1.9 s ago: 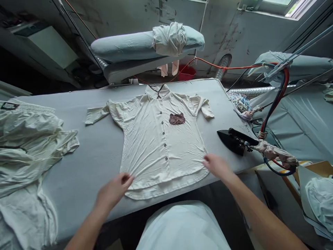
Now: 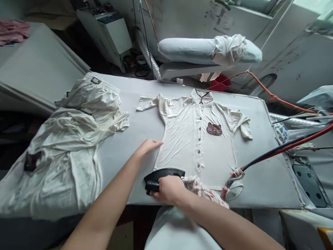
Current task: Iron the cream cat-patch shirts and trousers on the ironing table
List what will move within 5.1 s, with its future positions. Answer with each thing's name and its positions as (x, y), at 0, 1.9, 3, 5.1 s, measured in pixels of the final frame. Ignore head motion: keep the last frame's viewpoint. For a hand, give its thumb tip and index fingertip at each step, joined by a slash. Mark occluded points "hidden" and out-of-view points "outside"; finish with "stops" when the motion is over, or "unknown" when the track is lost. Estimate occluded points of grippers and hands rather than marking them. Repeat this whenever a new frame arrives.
black steam iron: (163, 179) (273, 153) stops
cream cat-patch shirt: (197, 142) hidden (192, 171) (195, 176)

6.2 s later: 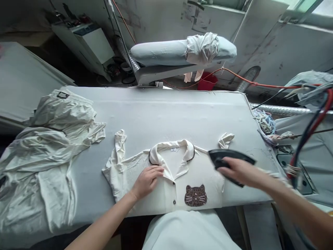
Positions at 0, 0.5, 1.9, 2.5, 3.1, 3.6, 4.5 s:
black steam iron: (231, 164) (199, 168) (178, 164) (166, 154) (176, 149) (182, 176) (256, 162)
cream cat-patch shirt: (171, 184) (169, 181) (159, 180) (158, 185) (162, 176) (159, 180) (171, 219)
left hand: (156, 177)/(163, 176) (189, 142)/(187, 142) (156, 148)/(158, 149) (121, 166)/(110, 175) (153, 143)/(152, 143) (161, 138)/(159, 141) outside
right hand: (217, 167)/(222, 169) (190, 172)/(196, 170) (161, 166)/(171, 168) (151, 147)/(158, 149) (157, 150)/(167, 150) (169, 183)/(175, 184) outside

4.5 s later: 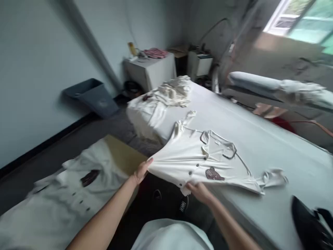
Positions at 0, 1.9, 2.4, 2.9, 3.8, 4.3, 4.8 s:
cream cat-patch shirt: (156, 106) hidden (155, 135) (177, 129) (174, 130) (159, 114) (174, 130)
right hand: (186, 183)/(188, 182) (166, 123)/(164, 130) (198, 100)/(198, 102) (246, 163)/(248, 166) (246, 139)/(242, 143) (236, 148)/(234, 153) (233, 174)/(240, 174)

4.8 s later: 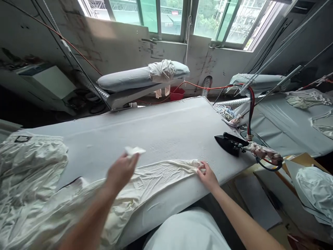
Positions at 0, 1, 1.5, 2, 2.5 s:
cream cat-patch shirt: (112, 208) (123, 198) (140, 209) (134, 200) (129, 214)
left hand: (136, 155)/(137, 164) (188, 158)/(186, 152) (113, 206)/(112, 210) (152, 214)/(150, 215) (140, 182)/(135, 190)
right hand: (197, 171)/(199, 163) (187, 152)/(186, 148) (200, 146)/(202, 148) (199, 158)/(197, 156) (225, 138)/(226, 137)

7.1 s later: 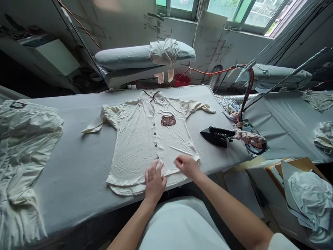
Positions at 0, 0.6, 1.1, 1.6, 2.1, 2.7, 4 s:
black steam iron: (216, 136) (215, 139) (191, 170) (159, 186) (110, 190) (153, 129) (221, 130)
cream cat-patch shirt: (153, 142) (155, 140) (156, 143) (154, 145) (145, 140) (132, 138) hidden
left hand: (163, 177)/(164, 168) (160, 174)/(157, 166) (145, 175)/(146, 180) (107, 189)/(109, 188) (84, 186)/(88, 185) (102, 117)/(101, 119) unknown
right hand: (178, 169)/(178, 170) (211, 138)/(211, 136) (183, 174)/(188, 172) (148, 192)/(154, 189) (92, 206)/(105, 199) (142, 124)/(147, 128) unknown

